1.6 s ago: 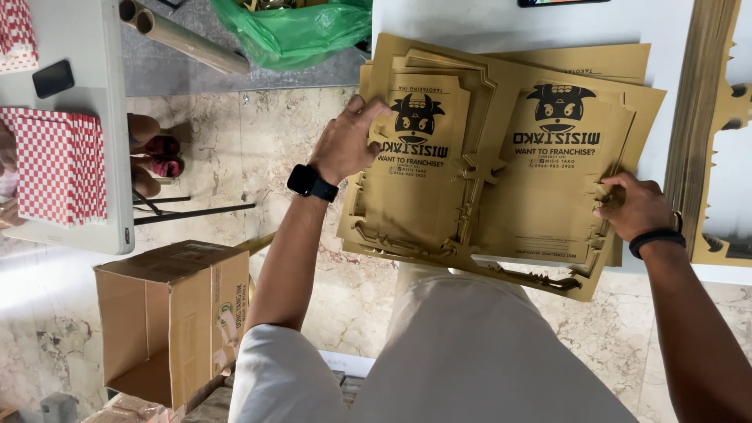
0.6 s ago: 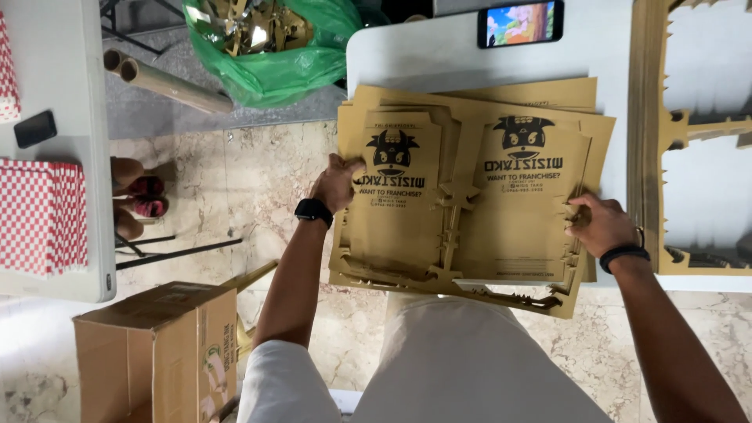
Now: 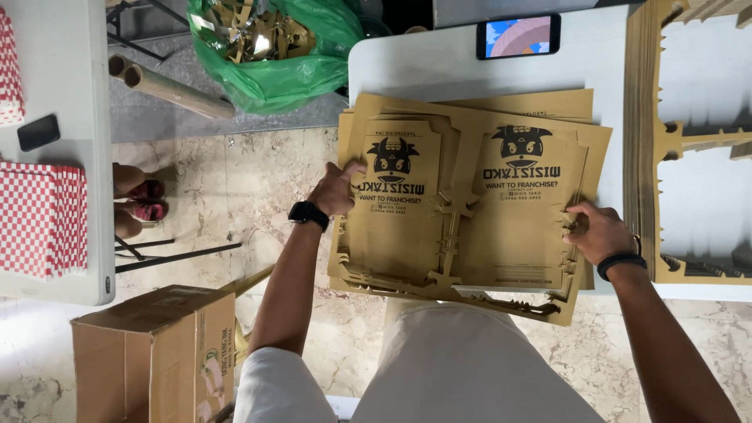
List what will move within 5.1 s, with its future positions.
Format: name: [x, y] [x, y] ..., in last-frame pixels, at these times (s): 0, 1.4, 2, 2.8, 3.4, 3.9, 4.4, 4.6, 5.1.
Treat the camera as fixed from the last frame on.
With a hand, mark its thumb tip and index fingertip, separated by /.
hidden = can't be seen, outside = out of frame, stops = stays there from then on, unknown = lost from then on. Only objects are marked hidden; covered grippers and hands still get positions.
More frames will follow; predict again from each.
bundle of brown die-cut cardboard frames: [461, 206] [460, 202] [495, 203] [466, 215] [417, 244] [400, 245] [408, 249] [417, 236] [426, 223]
left hand: [339, 205]/[368, 171] [356, 188]/[411, 172] [412, 240]/[447, 226] [291, 251]/[315, 197] [236, 274]/[245, 224] [214, 288]/[222, 240] [239, 291]/[248, 242] [266, 270]/[276, 229] [325, 238]/[336, 206]
right hand: [565, 237]/[570, 214] [568, 233]/[567, 211] [569, 245]/[574, 220] [655, 269]/[640, 221] [615, 258]/[609, 217] [601, 274]/[590, 229] [605, 271]/[584, 237] [600, 254]/[585, 222] [544, 234]/[533, 212]

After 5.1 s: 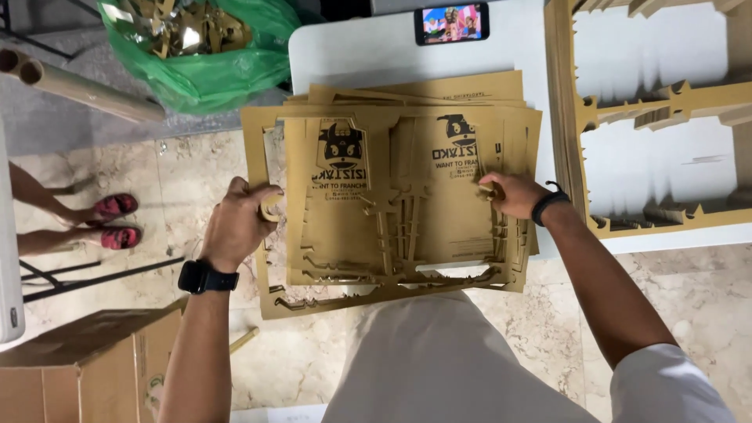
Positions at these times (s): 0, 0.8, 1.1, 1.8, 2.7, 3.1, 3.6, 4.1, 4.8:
left hand: [277, 227]/[285, 192] [276, 235]/[280, 192] [263, 230]/[277, 198] [261, 230]/[275, 197] [265, 224]/[273, 205] [263, 220]/[276, 193] [273, 237]/[278, 212] [270, 231]/[275, 210] [212, 217]/[238, 194]

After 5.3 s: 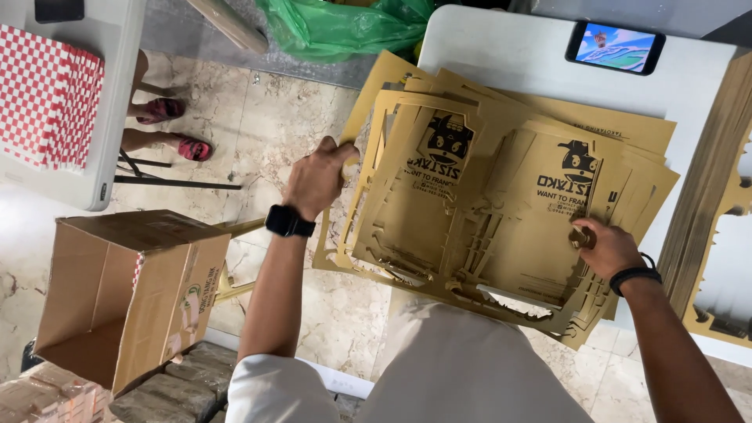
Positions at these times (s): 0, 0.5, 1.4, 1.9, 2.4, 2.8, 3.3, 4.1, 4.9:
bundle of brown die-cut cardboard frames: [463, 206] [466, 208] [466, 212] [474, 211] [474, 209] [469, 212] [467, 215] [472, 223] [478, 262]
left hand: [320, 170]/[360, 151] [344, 179]/[364, 158] [356, 208]/[378, 167] [369, 209]/[387, 179] [373, 169]/[391, 179] [345, 198]/[372, 175] [342, 197]/[372, 171] [325, 215]/[349, 183] [340, 255]/[355, 217]
right hand: [583, 250]/[575, 224] [581, 247]/[576, 226] [578, 246]/[576, 226] [580, 248]/[578, 227] [582, 250]/[577, 226] [578, 247]/[574, 225] [580, 243]/[577, 223] [650, 273]/[648, 234] [689, 323]/[671, 272]

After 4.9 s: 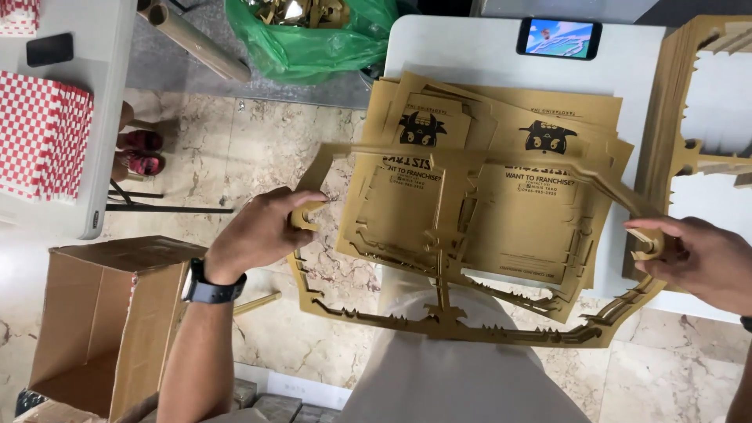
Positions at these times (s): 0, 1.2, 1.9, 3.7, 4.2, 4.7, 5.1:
bundle of brown die-cut cardboard frames: [447, 235] outside outside outside outside outside outside
left hand: [316, 236]/[327, 201] [353, 324]/[339, 314] [660, 312]/outside unknown

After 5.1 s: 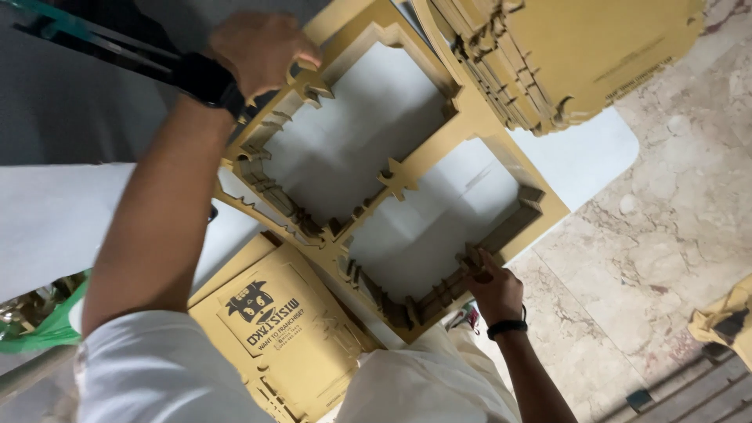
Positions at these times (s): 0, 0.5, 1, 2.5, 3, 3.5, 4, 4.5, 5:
left hand: [276, 64]/[320, 57] [296, 96]/[325, 76] [292, 95]/[324, 77] [269, 95]/[314, 63] [244, 149]/[255, 151] [241, 150]/[255, 146] [242, 165]/[253, 142] [118, 348]/[113, 317] outside
right hand: [466, 275]/[481, 249] [468, 276]/[484, 248] [467, 277]/[486, 251] [463, 273]/[476, 248] [465, 273]/[477, 247] [463, 273]/[476, 248] [463, 273]/[477, 248] [466, 310]/[508, 262] [514, 361]/[533, 313]

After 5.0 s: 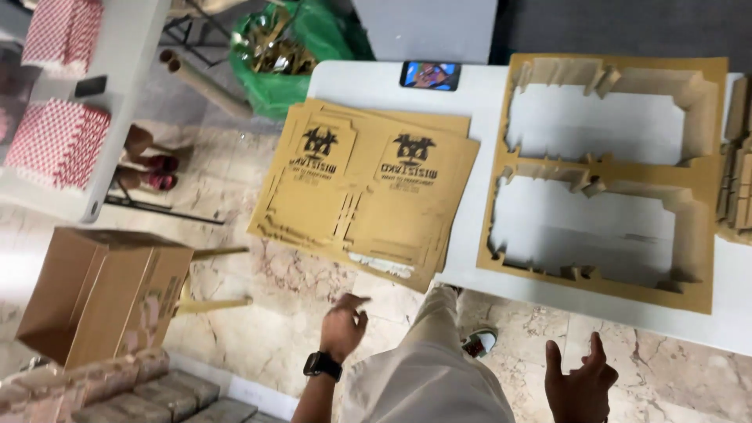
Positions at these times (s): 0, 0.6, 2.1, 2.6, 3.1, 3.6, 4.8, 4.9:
brown die-cut cardboard frame: [358, 190] [358, 190] [356, 193] [331, 166] [315, 164] [309, 151] [350, 190] [349, 189]
left hand: [357, 309]/[364, 298] [265, 258]/[275, 247] [289, 174]/[298, 157] [277, 156]/[288, 150] [278, 165]/[290, 153] [235, 154]/[254, 140] [258, 173]/[283, 155] [261, 170]/[279, 151]
right hand: [548, 343]/[596, 335] [463, 318]/[475, 301] [447, 230]/[451, 211] [399, 207]/[395, 178] [368, 215]/[356, 187] [418, 191]/[403, 170] [439, 225]/[441, 204] [438, 226]/[441, 205]

